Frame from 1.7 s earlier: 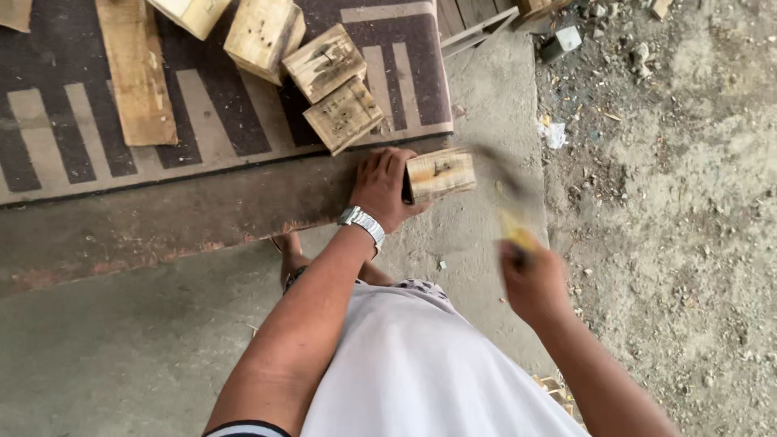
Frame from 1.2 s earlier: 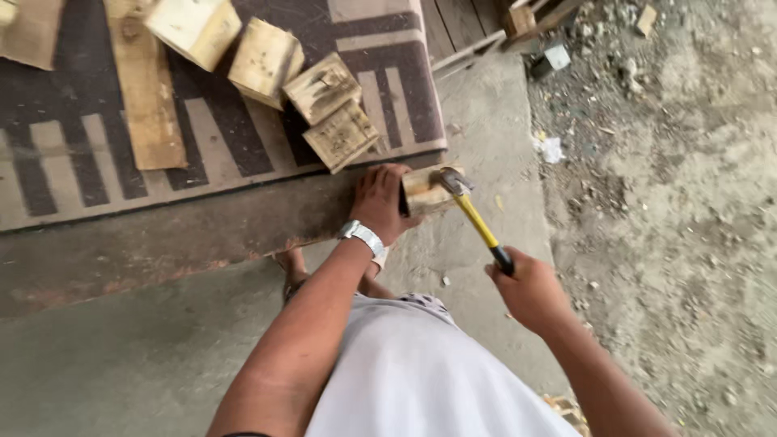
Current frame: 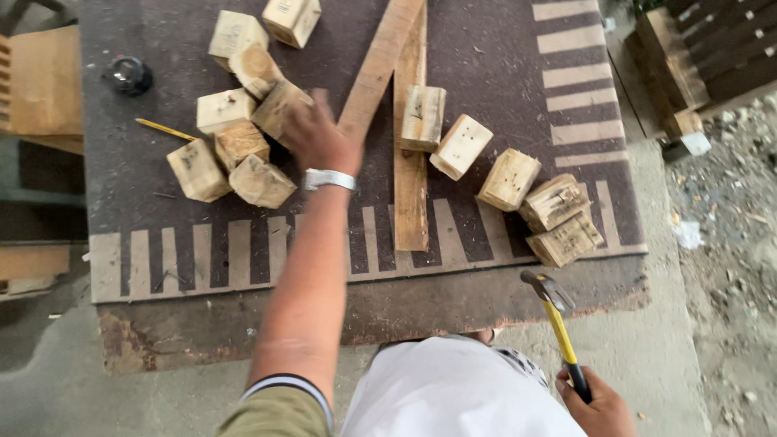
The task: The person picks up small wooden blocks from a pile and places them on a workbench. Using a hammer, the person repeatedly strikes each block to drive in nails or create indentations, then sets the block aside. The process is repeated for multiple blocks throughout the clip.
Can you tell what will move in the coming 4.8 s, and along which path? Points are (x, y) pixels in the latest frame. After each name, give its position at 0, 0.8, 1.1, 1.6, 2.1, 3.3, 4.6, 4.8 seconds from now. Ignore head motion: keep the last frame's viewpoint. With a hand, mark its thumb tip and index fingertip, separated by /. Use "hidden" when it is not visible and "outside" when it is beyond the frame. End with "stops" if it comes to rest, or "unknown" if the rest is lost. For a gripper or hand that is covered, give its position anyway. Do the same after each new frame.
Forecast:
yellow-handled claw hammer: (560, 333) (618, 372) (666, 395) (676, 347) (669, 360) outside (614, 343) (590, 332)
wooden block with dark blue spots: (407, 203) (532, 303) (638, 314) (651, 288) (651, 287) (653, 285) (499, 257) (420, 187)
left hand: (357, 128)/(320, 92) (513, 319)/(503, 266) (609, 336)/(598, 279) (622, 310)/(618, 261) (622, 314)/(614, 261) (628, 310)/(616, 262) (478, 261)/(469, 248) (430, 210)/(383, 186)
right hand: (558, 380)/(563, 374) (592, 422)/(593, 424) outside (688, 407)/(705, 423) (696, 409)/(706, 425) outside (625, 404)/(628, 394) (627, 394)/(624, 355)

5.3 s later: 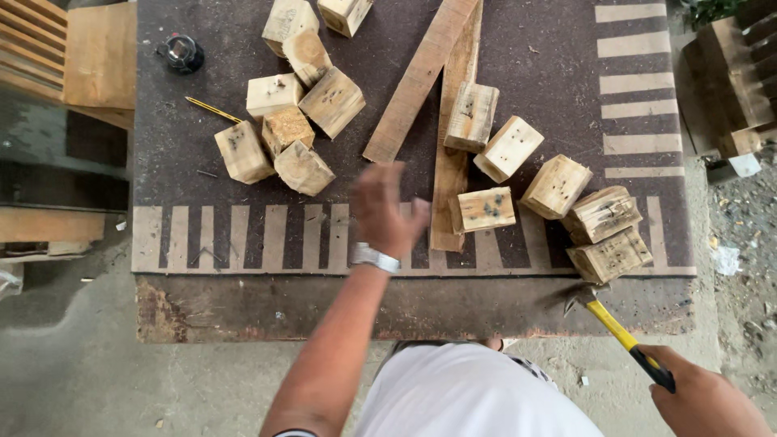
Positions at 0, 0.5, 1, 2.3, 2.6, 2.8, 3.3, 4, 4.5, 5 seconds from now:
yellow-handled claw hammer: (612, 325) (614, 332) (605, 354) outside (736, 358) outside outside outside outside outside
pale wooden block with many nail holes: (303, 169) (317, 187) (500, 304) (650, 301) (650, 304) (648, 301) (650, 301) (686, 309) (700, 308) (698, 308)
left hand: (415, 197)/(393, 160) (296, 187)/(289, 167) (488, 292)/(503, 278) (637, 330)/(626, 283) (636, 328)/(626, 282) (636, 332)/(623, 284) (635, 332)/(622, 282) (662, 336)/(656, 286) (673, 338)/(668, 285) (668, 338)/(662, 285)
right hand: (660, 388)/(647, 349) (656, 394)/(645, 357) (618, 420)/(630, 392) outside (756, 420)/(755, 423) outside outside outside outside outside

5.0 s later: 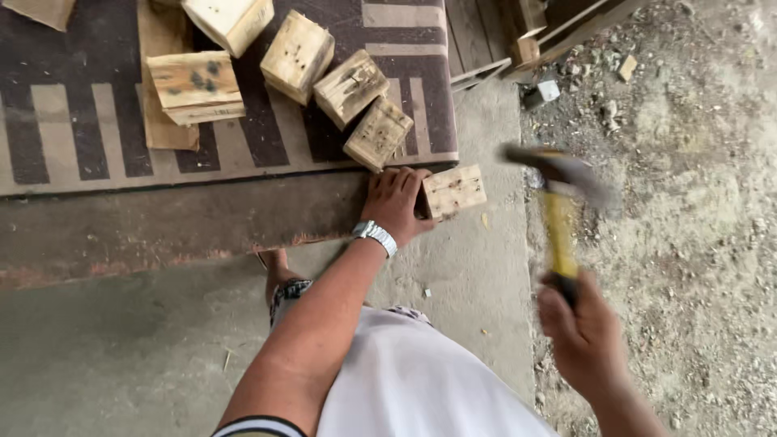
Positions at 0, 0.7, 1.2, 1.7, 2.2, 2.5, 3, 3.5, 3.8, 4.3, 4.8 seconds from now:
yellow-handled claw hammer: (560, 233) (489, 251) (490, 242) (514, 256) (439, 218) (434, 201) (443, 204) (440, 211) (435, 214) (488, 281) (476, 250)
pale wooden block with many nail holes: (453, 192) (452, 191) (450, 189) (442, 184) (244, 158) (77, 43) (118, 49) stops
cracked wooden block: outside outside outside outside outside outside outside outside (193, 169) (414, 225) (439, 205)
left hand: (433, 226)/(425, 173) (431, 227)/(422, 175) (432, 223)/(421, 171) (440, 208)/(407, 176) (217, 182)/(215, 149) (114, 90)/(39, 37) outside outside (195, 214)/(210, 156) (394, 252)/(397, 202) (426, 233)/(423, 184)
right hand: (537, 287)/(536, 283) (494, 300)/(504, 309) (492, 298)/(501, 304) (498, 303)/(503, 312) (490, 269)/(478, 239) (482, 228)/(468, 214) (477, 234)/(473, 216) (466, 245)/(463, 219) (474, 260)/(472, 227) (462, 335)/(459, 328) (478, 297)/(484, 303)

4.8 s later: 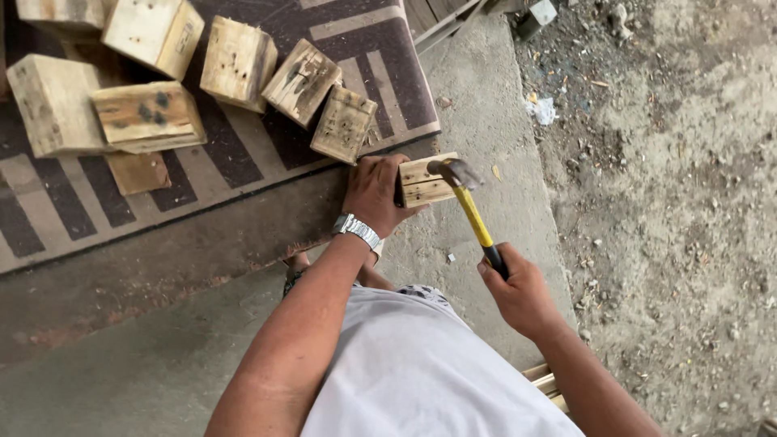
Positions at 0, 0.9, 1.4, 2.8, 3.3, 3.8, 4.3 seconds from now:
yellow-handled claw hammer: (474, 218) (483, 218) (497, 185) (553, 258) (477, 185) (403, 181) (421, 179)
cracked wooden block: (426, 181) (430, 179) (437, 176) (439, 177) (308, 218) outside outside
left hand: (421, 210)/(406, 161) (424, 211)/(405, 162) (431, 209)/(407, 157) (428, 211)/(412, 162) (287, 226)/(311, 218) (1, 196)/outside outside
right hand: (484, 267)/(492, 272) (494, 261)/(505, 271) (518, 239)/(519, 252) (508, 263)/(515, 266) (505, 253)/(509, 220) (457, 205)/(436, 187) (455, 205)/(441, 180)

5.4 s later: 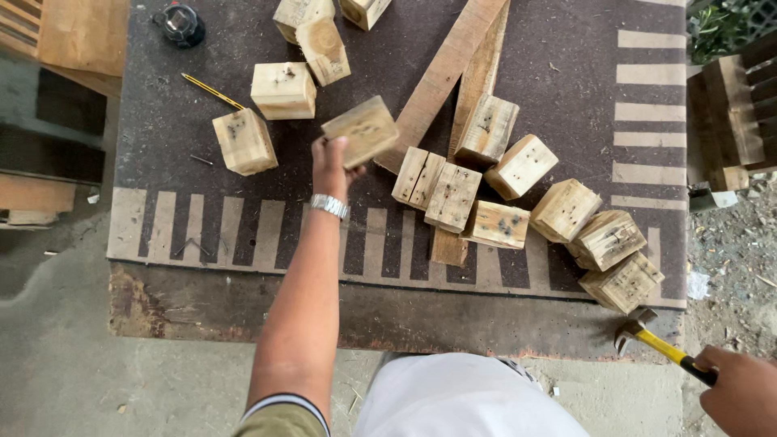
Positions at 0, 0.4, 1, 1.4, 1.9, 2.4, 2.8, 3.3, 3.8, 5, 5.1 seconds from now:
yellow-handled claw hammer: (663, 347) (662, 347) (659, 351) (642, 395) outside (756, 405) (733, 403) (738, 405) (757, 407) (695, 393) (671, 379)
brownish wooden block: (361, 131) (358, 153) (364, 173) stops
wooden block with dark nail stain: (244, 142) (244, 142) (245, 138) (422, 268) (648, 349) (640, 326) (645, 325) (650, 326) (653, 331) (563, 332) (546, 302)
left hand: (350, 124)/(345, 127) (353, 165)/(324, 151) (268, 135)/(212, 130) (428, 300)/(433, 252) (641, 381)/(658, 330) (630, 356)/(648, 309) (634, 357)/(650, 310) (638, 355)/(659, 311) (644, 359)/(655, 308) (552, 356)/(558, 312) (528, 324)/(535, 281)
right hand: (711, 387)/(690, 356) (696, 374)/(676, 342) (694, 389)/(683, 351) outside outside outside outside outside outside outside/(723, 420) outside/(704, 406)

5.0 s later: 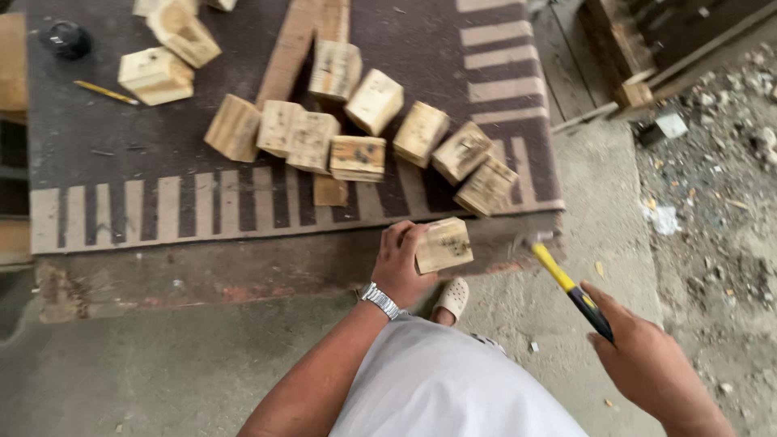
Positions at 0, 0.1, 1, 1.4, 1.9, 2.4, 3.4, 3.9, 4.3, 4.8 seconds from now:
yellow-handled claw hammer: (559, 274) (539, 267) (538, 258) (531, 272) (551, 307) (595, 297) (565, 282) (599, 294) (585, 292) (631, 285)
wooden block with dark nail stain: (442, 245) (421, 220) (395, 192) stops
cream-colored wooden block: (155, 75) (155, 75) (163, 75) (133, 104) (428, 195) (554, 244) (547, 241) (566, 243) (541, 236) (555, 249)
left hand: (438, 271)/(428, 225) (412, 246)/(403, 201) (179, 92)/(120, 28) (146, 113)/(99, 85) (419, 228)/(415, 171) (532, 262)/(556, 222) (526, 260)/(547, 219) (545, 263)/(548, 217) (533, 264)/(517, 217) (551, 277)/(530, 233)
right hand: (587, 337)/(585, 292) (586, 319)/(569, 285) (567, 299)/(561, 279) (544, 332)/(562, 299) (534, 358)/(527, 334) (586, 340)/(590, 344) (566, 318)/(571, 325) (593, 332)/(596, 341) (583, 329)/(591, 339) (626, 329)/(633, 343)

